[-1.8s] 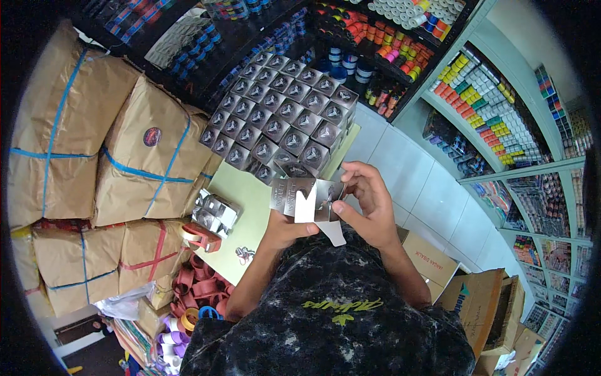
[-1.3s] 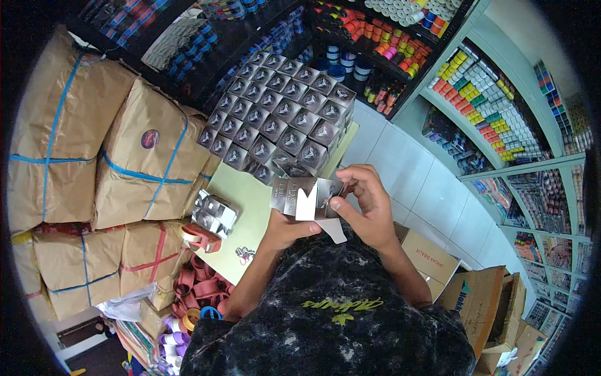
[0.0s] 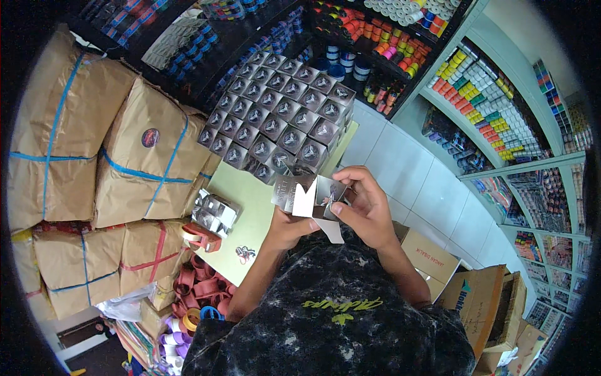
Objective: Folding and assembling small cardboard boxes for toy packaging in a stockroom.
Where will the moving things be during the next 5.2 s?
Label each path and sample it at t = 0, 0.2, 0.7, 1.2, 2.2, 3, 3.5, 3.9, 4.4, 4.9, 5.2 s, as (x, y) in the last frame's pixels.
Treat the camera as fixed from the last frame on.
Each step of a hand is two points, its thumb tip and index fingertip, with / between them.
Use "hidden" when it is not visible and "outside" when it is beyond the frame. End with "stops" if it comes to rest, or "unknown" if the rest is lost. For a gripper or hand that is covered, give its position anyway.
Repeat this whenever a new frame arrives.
small silver cardboard box: (310, 198) (309, 198) (311, 200) (305, 194) (300, 192) (300, 188) (308, 202) (307, 201) (305, 195) stops
left hand: (316, 223)/(310, 182) (314, 223)/(308, 183) (314, 225)/(313, 182) (296, 197)/(304, 178) (304, 205)/(306, 190) (251, 192)/(275, 181) (268, 207)/(280, 176) (314, 214)/(310, 186) (313, 210)/(309, 177) (312, 206)/(304, 173) (308, 205)/(302, 169)
right hand: (333, 208)/(335, 177) (334, 208)/(335, 178) (337, 201)/(339, 184) (332, 208)/(332, 194) (320, 209)/(328, 186) (327, 210)/(316, 205) (335, 207)/(327, 205) (334, 217)/(324, 213) (334, 216)/(326, 210) (332, 213)/(323, 206) (332, 213)/(318, 204)

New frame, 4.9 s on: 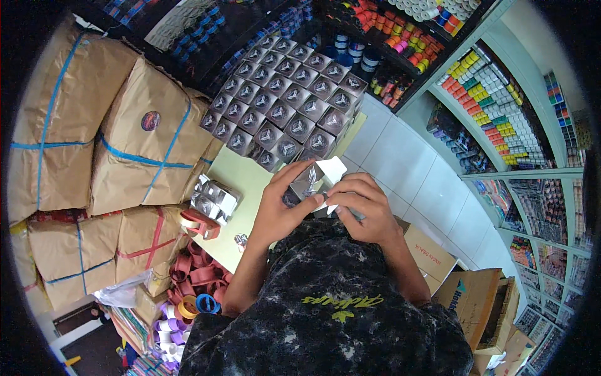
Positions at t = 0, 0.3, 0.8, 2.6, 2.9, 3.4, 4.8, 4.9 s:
small silver cardboard box: (311, 184) (311, 184) (321, 194) (312, 182) stops
left hand: (319, 200)/(312, 164) (315, 198)/(310, 160) (328, 214)/(327, 172) (308, 190)/(307, 165) (312, 191)/(310, 163) (317, 187)/(311, 158) stops
right hand: (339, 207)/(331, 200) (339, 208)/(326, 198) (343, 192)/(335, 173) (335, 216)/(326, 196) (331, 202)/(335, 191) (329, 193)/(341, 183) (331, 183)/(339, 161) (330, 185)/(331, 166)

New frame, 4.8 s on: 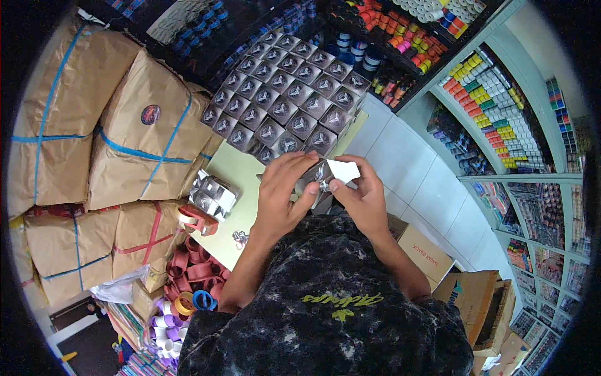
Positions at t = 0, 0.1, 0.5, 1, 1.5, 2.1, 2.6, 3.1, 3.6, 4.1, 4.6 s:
left hand: (317, 184)/(314, 159) (318, 184)/(314, 159) (285, 170)/(260, 142) (257, 188)/(278, 167) (306, 198)/(304, 165) (303, 196)/(305, 158) (302, 196)/(310, 163) (300, 198)/(306, 168) (298, 193)/(310, 166) (296, 188)/(306, 165) (295, 194)/(305, 171)
right hand: (334, 182)/(342, 159) (332, 183)/(334, 164) (345, 173)/(339, 169) (353, 169)/(344, 166) (345, 174)/(337, 169) (339, 180)/(339, 164) (339, 183)/(343, 161) (338, 184)/(341, 163) (338, 186)/(340, 163) (343, 184)/(354, 164) (340, 188)/(349, 180)

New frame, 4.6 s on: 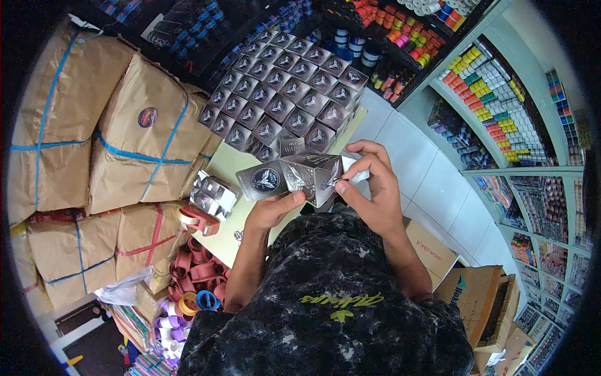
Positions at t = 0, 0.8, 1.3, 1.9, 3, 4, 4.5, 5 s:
small silver cardboard box: (311, 177) (309, 178) (309, 181) (310, 177) (306, 179) (303, 184) stops
left hand: (293, 192)/(303, 169) (298, 201)/(307, 165) (298, 203)/(312, 170) (298, 195)/(316, 164) (288, 190)/(313, 164) (283, 194)/(311, 169) (282, 196)/(311, 168) (283, 198)/(305, 167)
right hand: (338, 185)/(348, 176) (329, 183)/(345, 157) (331, 181)/(343, 161) (342, 177)/(355, 157) (331, 185)/(343, 164) (330, 196)/(336, 171) (341, 190)/(335, 174) (332, 194)/(330, 178)

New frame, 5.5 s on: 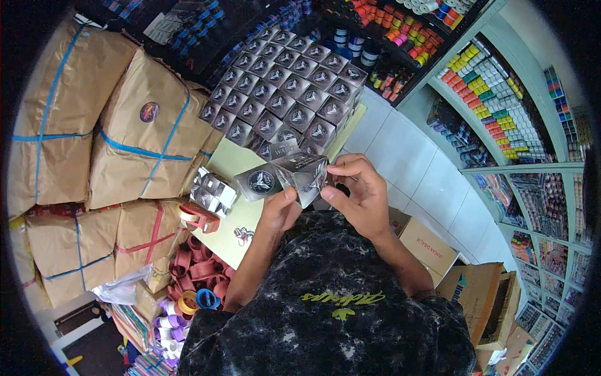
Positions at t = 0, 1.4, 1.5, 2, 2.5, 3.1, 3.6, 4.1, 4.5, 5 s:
small silver cardboard box: (300, 177) (309, 172) (309, 172) (308, 171) (304, 171) (310, 170) (309, 170) (304, 168) (301, 168) (296, 164)
left hand: (289, 190)/(305, 160) (297, 183)/(309, 154) (298, 184)/(309, 155) (297, 182)/(313, 155) (292, 182)/(309, 155) (299, 184)/(316, 156) (293, 177)/(315, 159) (287, 178)/(308, 154) (288, 180)/(304, 152) (283, 177)/(298, 149)
right hand: (325, 193)/(331, 170) (336, 178)/(341, 161) (335, 178)/(340, 162) (333, 178)/(333, 164) (330, 177)/(329, 155) (333, 172)/(337, 159) (333, 188)/(332, 158) (331, 177)/(325, 155) (322, 172)/(320, 132) (311, 167)/(295, 142)

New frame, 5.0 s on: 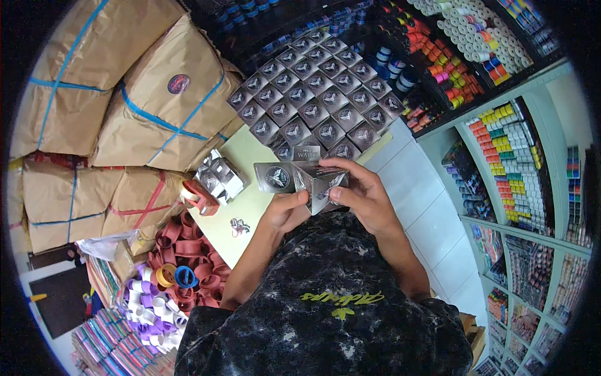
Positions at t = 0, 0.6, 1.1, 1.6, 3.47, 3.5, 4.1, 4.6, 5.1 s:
small silver cardboard box: (316, 183) (316, 166) (327, 151) (358, 139) (311, 179) (313, 180) (314, 191) (316, 191) (331, 205)
left hand: (301, 194)/(320, 167) (300, 172)/(316, 153) (330, 168)/(322, 148) (326, 179)/(304, 129) (300, 200)/(285, 169) (300, 202)/(288, 173) (307, 197)/(309, 178) (307, 194)/(309, 178) (323, 210)/(324, 196)
right hand: (331, 192)/(322, 162) (340, 167)/(332, 138) (339, 166)/(347, 122) (382, 143)/(361, 121) (320, 188)/(319, 164) (321, 188)/(321, 164) (320, 192)/(319, 178) (329, 189)/(332, 168) (345, 182)/(351, 164)

